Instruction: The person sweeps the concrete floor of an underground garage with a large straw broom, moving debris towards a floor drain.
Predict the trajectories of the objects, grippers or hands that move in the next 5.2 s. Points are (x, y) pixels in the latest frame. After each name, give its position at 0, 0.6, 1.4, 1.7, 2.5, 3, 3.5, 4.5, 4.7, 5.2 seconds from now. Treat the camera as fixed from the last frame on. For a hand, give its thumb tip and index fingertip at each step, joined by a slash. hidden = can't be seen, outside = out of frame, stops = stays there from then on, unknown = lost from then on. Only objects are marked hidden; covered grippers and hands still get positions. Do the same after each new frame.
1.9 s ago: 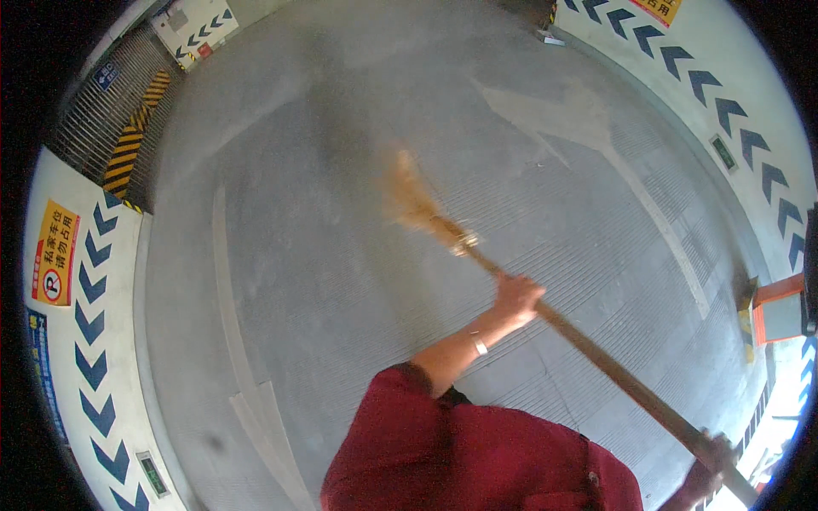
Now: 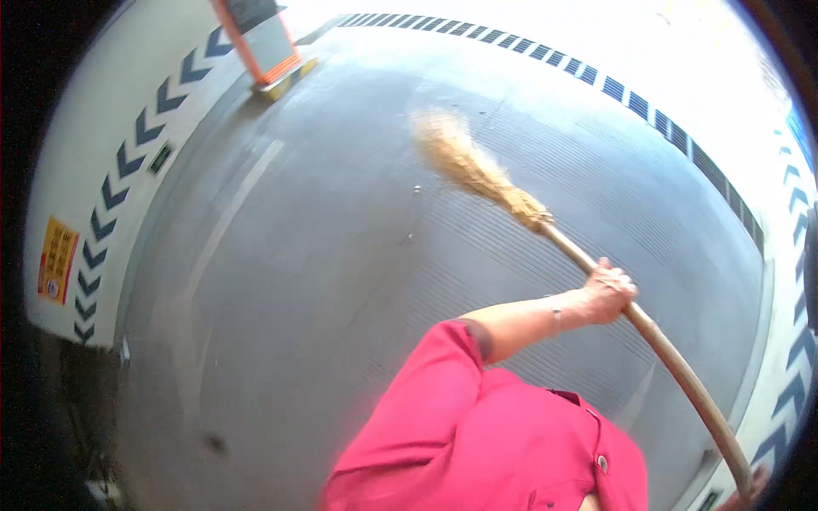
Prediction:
straw broom with wooden handle: (582, 261) (535, 286) (617, 251) (649, 228) (507, 107) (642, 118) (585, 71) (623, 81) (564, 36) (457, 39)
left hand: (611, 303)/(612, 301) (560, 316)/(563, 313) (633, 296)/(637, 292) (655, 254)/(657, 249) (479, 134)/(482, 131) (649, 136)/(651, 132) (571, 103)/(573, 100) (622, 84)/(623, 83) (573, 62)/(573, 59) (427, 72)/(428, 71)

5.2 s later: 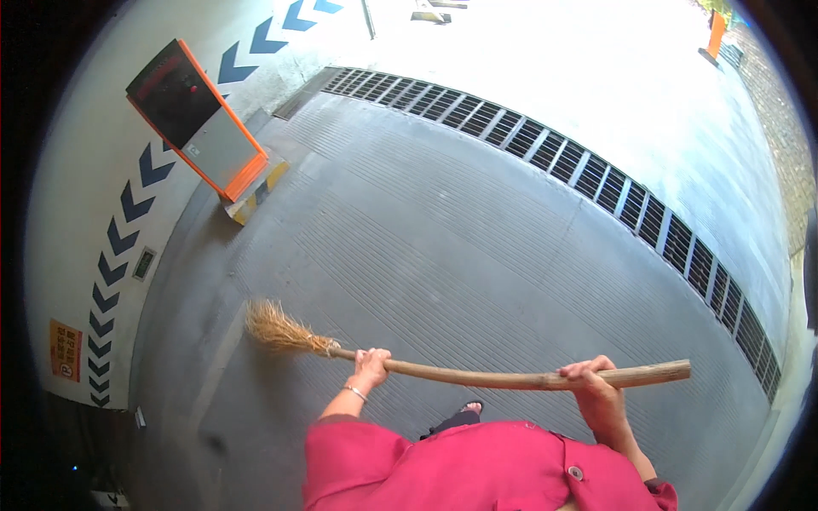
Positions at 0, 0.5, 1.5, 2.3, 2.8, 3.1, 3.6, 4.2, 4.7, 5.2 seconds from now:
straw broom with wooden handle: (428, 372) (503, 184) (362, 126) (250, 202) (252, 202) (233, 200) (171, 223) (231, 280) (196, 328) (166, 355)
left hand: (390, 363)/(392, 359) (517, 203)/(520, 199) (396, 137)/(397, 134) (272, 232)/(268, 226) (309, 264)/(306, 272) (270, 216)/(270, 223) (190, 235)/(189, 236) (297, 314)/(298, 318) (208, 304)/(209, 307) (180, 345)/(180, 347)
right hand: (594, 371)/(596, 375) (755, 299)/(744, 305) (555, 35)/(551, 46) (304, 70)/(312, 76) (203, 142)/(210, 144) (190, 112)/(188, 117) (187, 89)/(181, 96) (172, 234)/(171, 239) (140, 195)/(142, 199) (122, 223)/(122, 229)

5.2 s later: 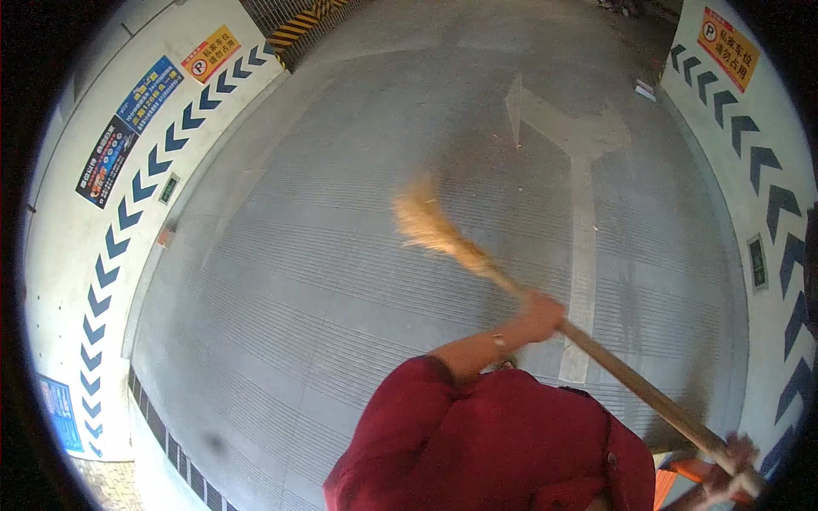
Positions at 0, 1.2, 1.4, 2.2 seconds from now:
straw broom with wooden handle: (543, 310) (574, 186) (523, 153) (444, 136)
left hand: (554, 327)/(556, 322) (595, 215)/(597, 213) (540, 194)/(543, 190) (450, 166)/(449, 166)

